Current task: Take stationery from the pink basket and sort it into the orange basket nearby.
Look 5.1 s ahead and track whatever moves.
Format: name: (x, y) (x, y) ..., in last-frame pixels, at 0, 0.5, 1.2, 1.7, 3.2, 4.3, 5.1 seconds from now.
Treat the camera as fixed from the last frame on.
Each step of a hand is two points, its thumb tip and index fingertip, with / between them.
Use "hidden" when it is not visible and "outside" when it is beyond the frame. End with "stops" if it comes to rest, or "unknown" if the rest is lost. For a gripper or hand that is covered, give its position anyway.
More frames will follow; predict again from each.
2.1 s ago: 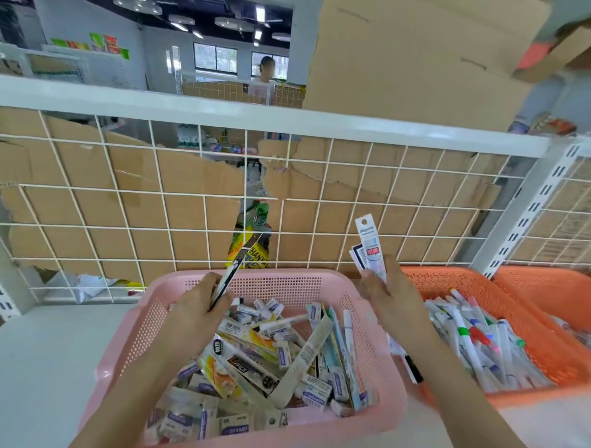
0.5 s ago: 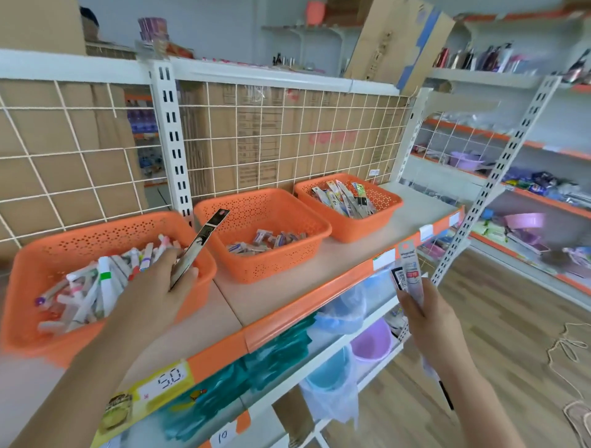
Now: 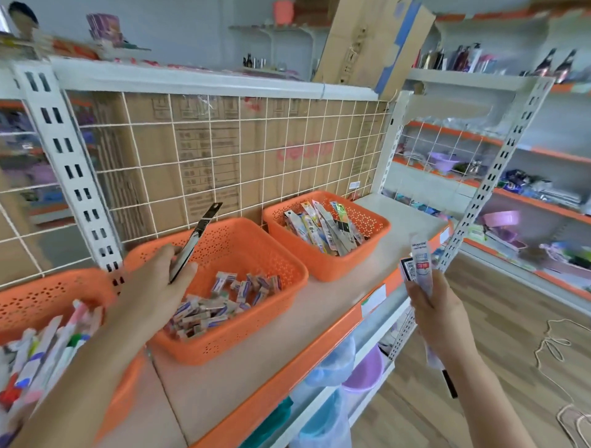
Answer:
black pen refill pack: (193, 243) (259, 186) (297, 204) (296, 220) stops
bunch of white and black refill packs: (422, 277) (391, 203) (326, 210) (336, 219) stops
left hand: (196, 257)/(189, 253) (267, 193)/(264, 210) (317, 220)/(305, 203) (288, 235)/(272, 221) unknown
right hand: (411, 283)/(417, 286) (385, 204)/(389, 207) (332, 215)/(324, 205) (356, 224)/(353, 208) outside outside outside

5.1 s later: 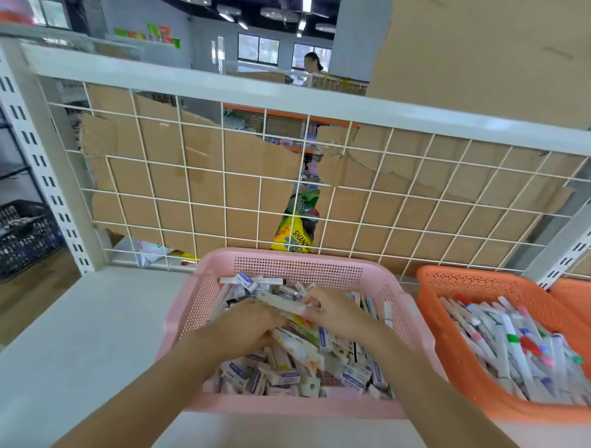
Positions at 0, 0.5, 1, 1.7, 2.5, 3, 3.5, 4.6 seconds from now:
orange-and-white refill packs: (294, 340) (281, 256) (252, 255) (253, 264) (452, 339) outside outside outside
bunch of green and grey refill packs: (286, 306) (294, 305) (306, 293) (408, 263) outside outside outside outside
left hand: (281, 333)/(291, 318) (283, 277)/(276, 284) (260, 258)/(262, 270) (260, 266)/(259, 282) (475, 366)/(462, 372) outside outside outside
right hand: (301, 311)/(301, 303) (300, 320)/(312, 319) (313, 299)/(320, 307) (402, 275)/(402, 272) outside outside outside outside

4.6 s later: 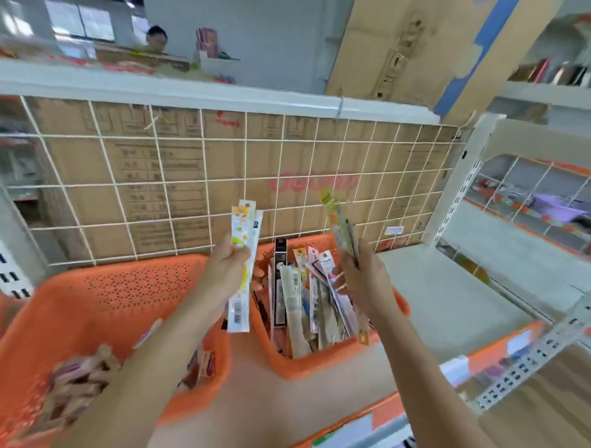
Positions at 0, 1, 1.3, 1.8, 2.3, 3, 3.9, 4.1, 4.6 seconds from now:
orange-and-white refill packs: (242, 263) (264, 300) (264, 300) (264, 300) hidden hidden hidden hidden hidden
bunch of green and grey refill packs: (345, 240) (308, 279) stops
left hand: (242, 250)/(248, 238) (151, 339)/(149, 302) outside unknown
right hand: (342, 250)/(341, 253) (348, 325)/(352, 305) (283, 426)/(293, 389) outside outside outside outside outside outside

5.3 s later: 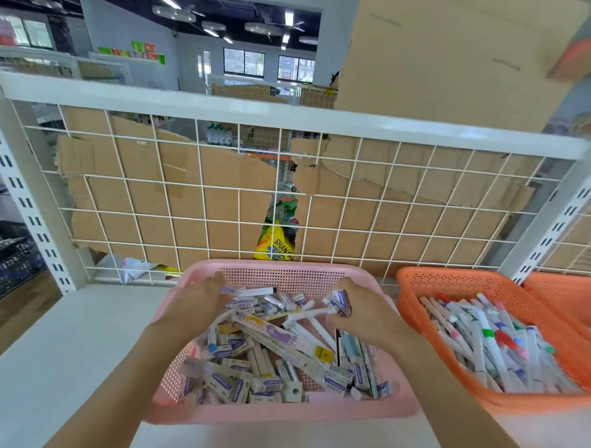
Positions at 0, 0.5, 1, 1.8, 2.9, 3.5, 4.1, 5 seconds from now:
small bunch of boxed erasers: (224, 292) (255, 288) (373, 331) outside outside hidden hidden hidden
handful of boxed erasers: (338, 303) (436, 324) outside outside outside hidden hidden hidden
left hand: (231, 285)/(226, 272) (252, 293)/(245, 284) (374, 335)/(366, 317) outside/(589, 358) outside (532, 426)/(526, 381) outside (223, 334)/(227, 303)
right hand: (325, 313)/(334, 295) (420, 329)/(430, 306) outside outside outside outside outside (331, 323)/(326, 298)

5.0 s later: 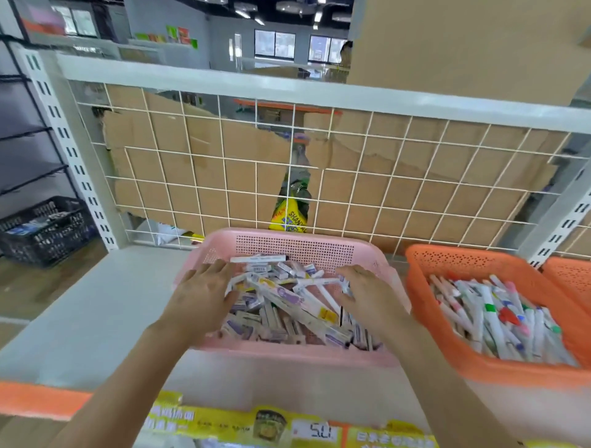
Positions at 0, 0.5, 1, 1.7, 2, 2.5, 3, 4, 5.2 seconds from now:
white marker with black band: (259, 260) (271, 259) (271, 261) (293, 267) (298, 268) (268, 231) (278, 243) (476, 278) (468, 296)
bunch of white markers: (319, 288) (309, 283) (307, 284) (312, 272) (315, 262) (360, 229) (479, 279) (528, 295) hidden
left hand: (237, 288)/(242, 262) (266, 263)/(274, 243) (270, 258)/(271, 249) (298, 279)/(285, 274) (298, 270)/(291, 271) (268, 240)/(271, 238) (270, 262)/(272, 249) (481, 283)/(482, 243) (278, 281)/(278, 257)
right hand: (334, 286)/(332, 265) (311, 293)/(325, 292) (311, 301)/(324, 297) (309, 278)/(313, 280) (307, 270)/(300, 271) (351, 230)/(353, 236) (471, 283)/(491, 275) (523, 293)/(526, 251) (396, 270)/(388, 256)

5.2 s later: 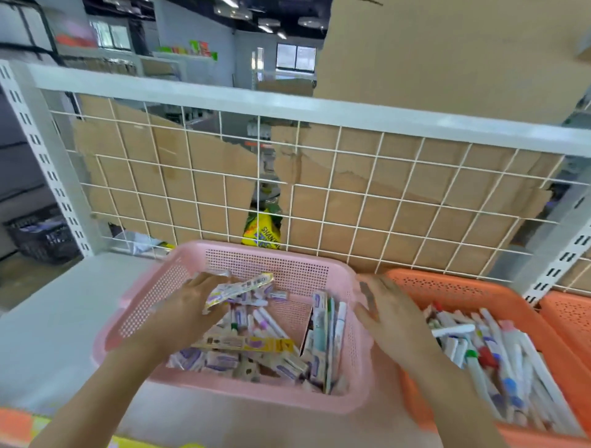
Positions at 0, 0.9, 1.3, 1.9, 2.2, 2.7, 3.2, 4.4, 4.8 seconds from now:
yellow and purple refill packs: (245, 344) (267, 328) (266, 278) (246, 239) (252, 247) (242, 235) (266, 240) outside outside
bunch of light blue refill packs: (322, 334) (314, 325) (312, 319) (303, 305) (307, 272) (359, 257) (513, 339) outside outside
left hand: (229, 303)/(237, 276) (249, 323)/(258, 306) (245, 280)/(246, 271) (234, 259)/(234, 260) (238, 265)/(237, 262) (229, 255)/(227, 257) (253, 263)/(245, 262) outside outside
right hand: (354, 300)/(354, 282) (305, 314)/(306, 291) (310, 322)/(316, 307) (300, 322)/(304, 325) (307, 289)/(309, 284) (344, 268)/(361, 270) (490, 359)/(513, 363) unknown

